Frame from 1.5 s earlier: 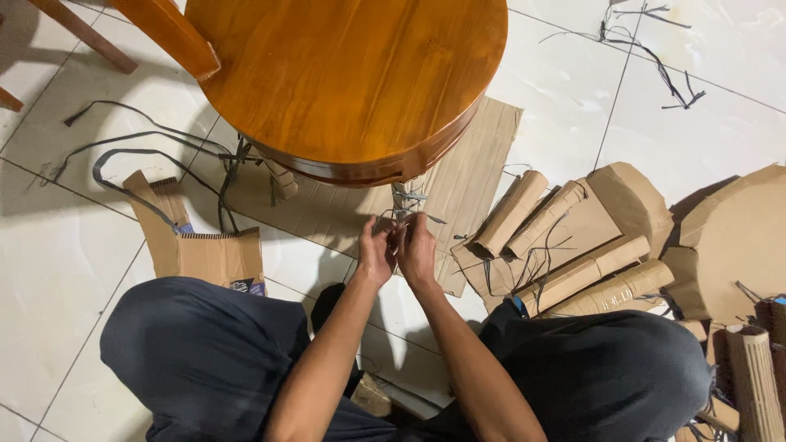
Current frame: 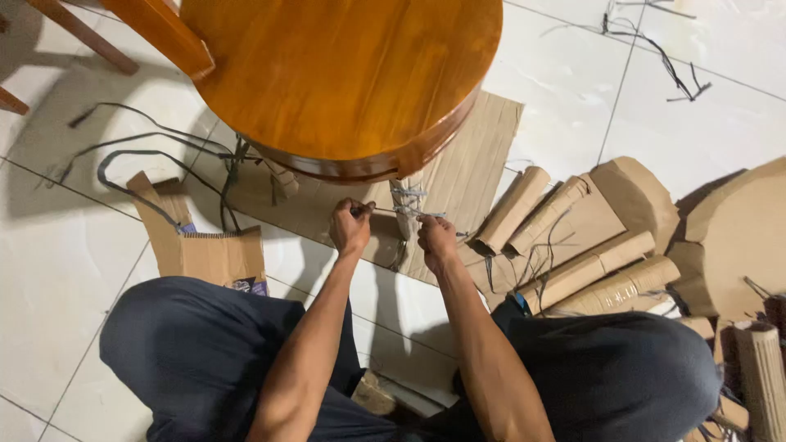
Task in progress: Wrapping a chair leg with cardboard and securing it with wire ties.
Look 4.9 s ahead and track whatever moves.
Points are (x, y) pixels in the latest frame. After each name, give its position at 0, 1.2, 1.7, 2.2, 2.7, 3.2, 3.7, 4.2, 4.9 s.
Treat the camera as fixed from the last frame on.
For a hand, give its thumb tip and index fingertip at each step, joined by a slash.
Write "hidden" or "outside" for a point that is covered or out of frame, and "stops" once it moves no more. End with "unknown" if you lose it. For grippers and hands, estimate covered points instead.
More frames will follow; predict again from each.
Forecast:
left hand: (373, 205)/(362, 211) (396, 215)/(391, 218) (398, 214)/(399, 222) (400, 214)/(402, 218) (401, 216)/(402, 222) (405, 220)/(401, 219) (405, 223)/(401, 217) (388, 217)/(388, 217) (383, 243)/(380, 238)
right hand: (419, 213)/(426, 222) (422, 215)/(423, 216) (404, 226)/(400, 229) (409, 228)/(406, 231) (409, 227)/(408, 230) (414, 220)/(409, 223) (412, 215)/(410, 223) (424, 216)/(420, 222) (476, 265)/(483, 257)

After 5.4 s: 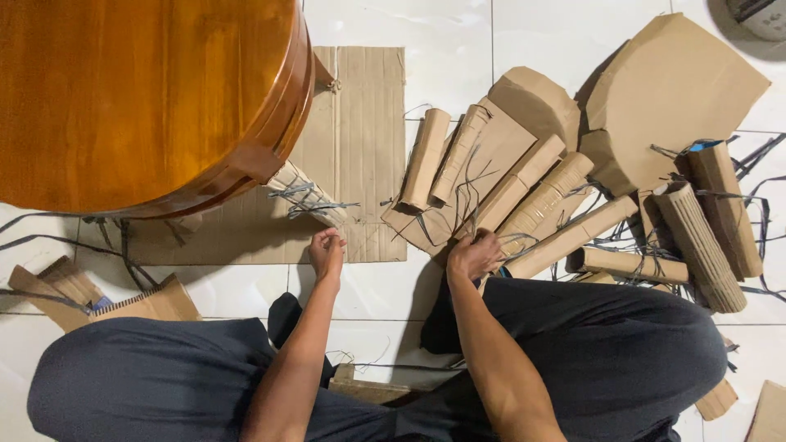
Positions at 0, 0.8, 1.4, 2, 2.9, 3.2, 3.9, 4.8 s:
gray tie string: (468, 200) (369, 206) (365, 202) (388, 233) (357, 195) (343, 200) (342, 212) (333, 243)
left hand: (337, 237)/(334, 230) (358, 211)/(367, 215) (334, 226)/(338, 234) (377, 237)/(379, 247) (296, 243)/(297, 245) (317, 218)/(305, 211) (286, 224)/(289, 230) (317, 227)/(321, 228)
right hand: (472, 234)/(482, 230) (374, 232)/(377, 226) (402, 200)/(394, 203) (424, 213)/(446, 211) (388, 195)/(380, 193) (335, 172)/(329, 174) (350, 211)/(352, 212) (324, 226)/(320, 239)

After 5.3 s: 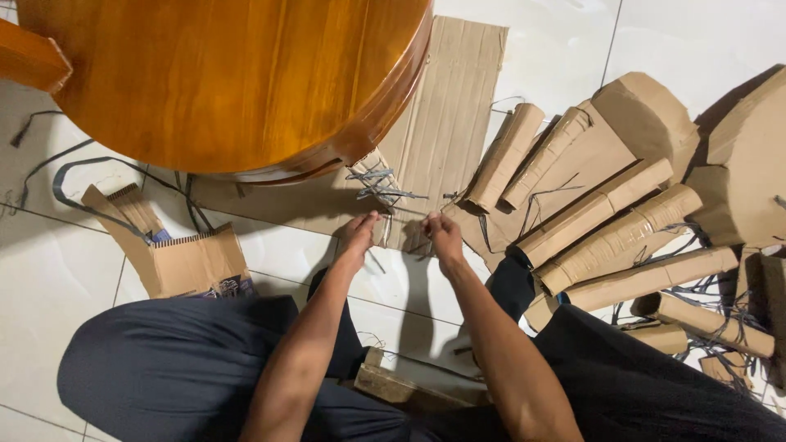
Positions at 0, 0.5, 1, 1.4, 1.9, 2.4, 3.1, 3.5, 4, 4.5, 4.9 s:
gray tie string: (403, 214) (418, 227) (409, 215) (417, 189) (420, 193) (407, 207) (416, 180) (442, 162) (425, 178) (412, 212) (380, 227)
left hand: (375, 215)/(379, 220) (336, 196)/(350, 199) (364, 141)/(377, 137) (418, 154)/(419, 144) (373, 169)/(372, 166) (395, 208)/(374, 213) (368, 207)/(372, 210) (368, 216)/(363, 210) (368, 207)/(368, 204) (364, 212)/(369, 214) (379, 221)/(383, 220)
right hand: (431, 217)/(422, 225) (435, 226)/(428, 240) (421, 212)/(420, 227) (424, 179)/(422, 181) (422, 177)/(416, 190) (410, 203)/(404, 209) (426, 164)/(416, 179) (440, 145)/(433, 158) (472, 142)/(462, 152) (458, 191)/(447, 200) (368, 246)/(365, 249)

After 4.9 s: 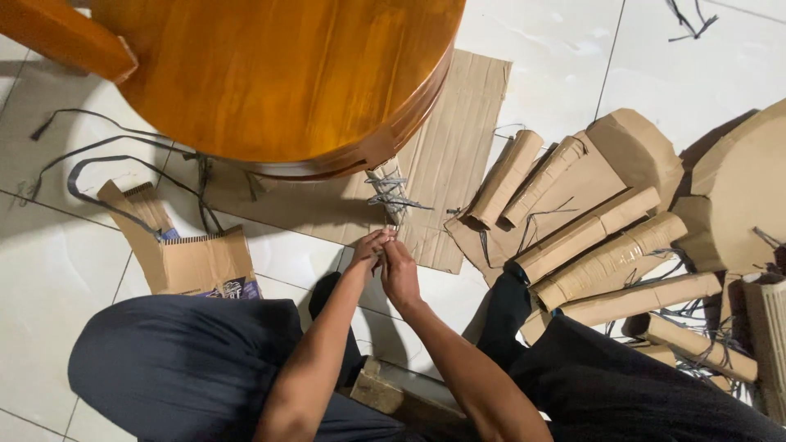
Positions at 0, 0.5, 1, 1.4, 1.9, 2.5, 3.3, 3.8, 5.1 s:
left hand: (387, 232)/(391, 231) (388, 230)/(393, 231) (397, 252)/(397, 242) (384, 243)/(386, 249) (384, 237)/(386, 250) (385, 234)/(389, 245) (389, 224)/(392, 226) (380, 235)/(379, 244) (393, 221)/(391, 221)
right hand: (383, 250)/(380, 253) (372, 257)/(376, 256) (394, 225)/(393, 220) (405, 224)/(406, 224) (401, 235)/(398, 227) (397, 234)/(401, 236) (397, 230)/(394, 234) (397, 233)/(399, 233) (400, 240)/(396, 242)

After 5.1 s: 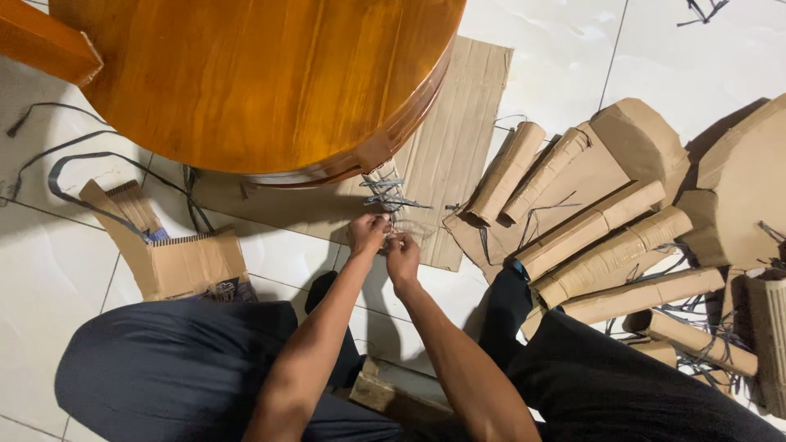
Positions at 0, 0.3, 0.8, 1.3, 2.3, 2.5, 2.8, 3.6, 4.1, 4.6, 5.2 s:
left hand: (388, 217)/(386, 218) (391, 220)/(387, 217) (390, 222)/(386, 219) (389, 223)/(384, 220) (387, 222)/(384, 222) (385, 224)/(382, 222) (386, 228)/(384, 224) (384, 230)/(386, 225) (387, 227)/(387, 220) (383, 222)/(382, 220) (366, 214)/(361, 209)
right hand: (395, 237)/(391, 240) (393, 235)/(392, 241) (391, 226)/(396, 229) (403, 222)/(399, 229) (393, 220)/(392, 223) (391, 220)/(391, 222) (391, 219)/(392, 221) (386, 219)/(386, 222) (389, 217)/(386, 227) (391, 219)/(389, 231) (418, 215)/(415, 225)

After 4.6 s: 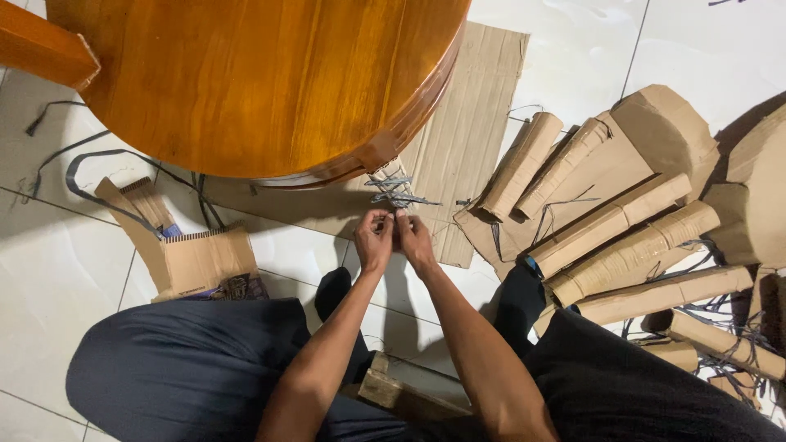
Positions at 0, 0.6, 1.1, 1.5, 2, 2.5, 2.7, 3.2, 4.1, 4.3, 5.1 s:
round wooden chair: (258, 59) (258, 59) (258, 59) (226, 44) (255, 28) (296, 26) (300, 26) (289, 28) (343, 42) (347, 18) (303, 32)
gray tie string: (394, 217) (399, 215) (341, 268) stops
flat cardboard sheet: (367, 178) (367, 178) (367, 178) (367, 178) (364, 182) (384, 200) (374, 206) (364, 211) (377, 214) stops
left hand: (391, 218)/(390, 216) (374, 209)/(369, 204) (271, 181)/(275, 174) (155, 207)/(177, 163) (192, 162)/(199, 148) (147, 113)/(172, 94) (126, 104)/(166, 77) (75, 97)/(122, 45) (223, 140)/(225, 121) (208, 117)/(217, 101) (97, 104)/(142, 84)
right hand: (400, 215)/(397, 227) (427, 210)/(424, 221) (490, 155)/(487, 153) (484, 19)/(443, 42) (448, 81)/(432, 87) (428, 152)/(413, 148) (415, 166)/(406, 160) (386, 190)/(382, 170) (489, 124)/(466, 110) (482, 122)/(466, 105) (419, 210)/(421, 186)

